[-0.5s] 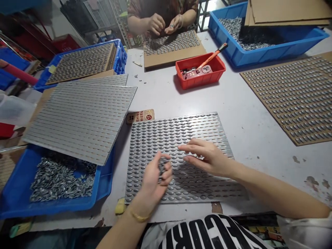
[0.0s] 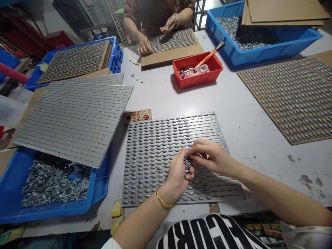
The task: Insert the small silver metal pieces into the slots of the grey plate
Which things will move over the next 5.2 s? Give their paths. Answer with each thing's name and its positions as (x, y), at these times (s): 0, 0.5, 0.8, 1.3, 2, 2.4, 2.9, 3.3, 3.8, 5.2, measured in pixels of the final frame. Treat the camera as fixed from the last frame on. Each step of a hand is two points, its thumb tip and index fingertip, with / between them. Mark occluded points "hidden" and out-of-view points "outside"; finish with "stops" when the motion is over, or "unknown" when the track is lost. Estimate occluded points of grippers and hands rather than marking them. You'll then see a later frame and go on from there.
small silver metal piece: hidden hidden hidden hidden hidden hidden (184, 148) (194, 138) (191, 131) hidden
left hand: (186, 147)/(190, 154) (188, 148)/(191, 150) (187, 150)/(191, 152) (184, 147)/(190, 150) (187, 150)/(191, 150) (188, 150)/(191, 151) (180, 143)/(190, 150) (187, 147)/(193, 148) (188, 150)/(193, 149) (189, 146)/(192, 149)
right hand: (194, 155)/(189, 156) (200, 142)/(198, 142) (197, 137)/(195, 139) (195, 138)/(193, 138) (199, 135)/(197, 137) (198, 136)/(194, 139) (192, 149)/(186, 148) (198, 136)/(196, 137) (194, 131)/(192, 132) (192, 149)/(191, 152)

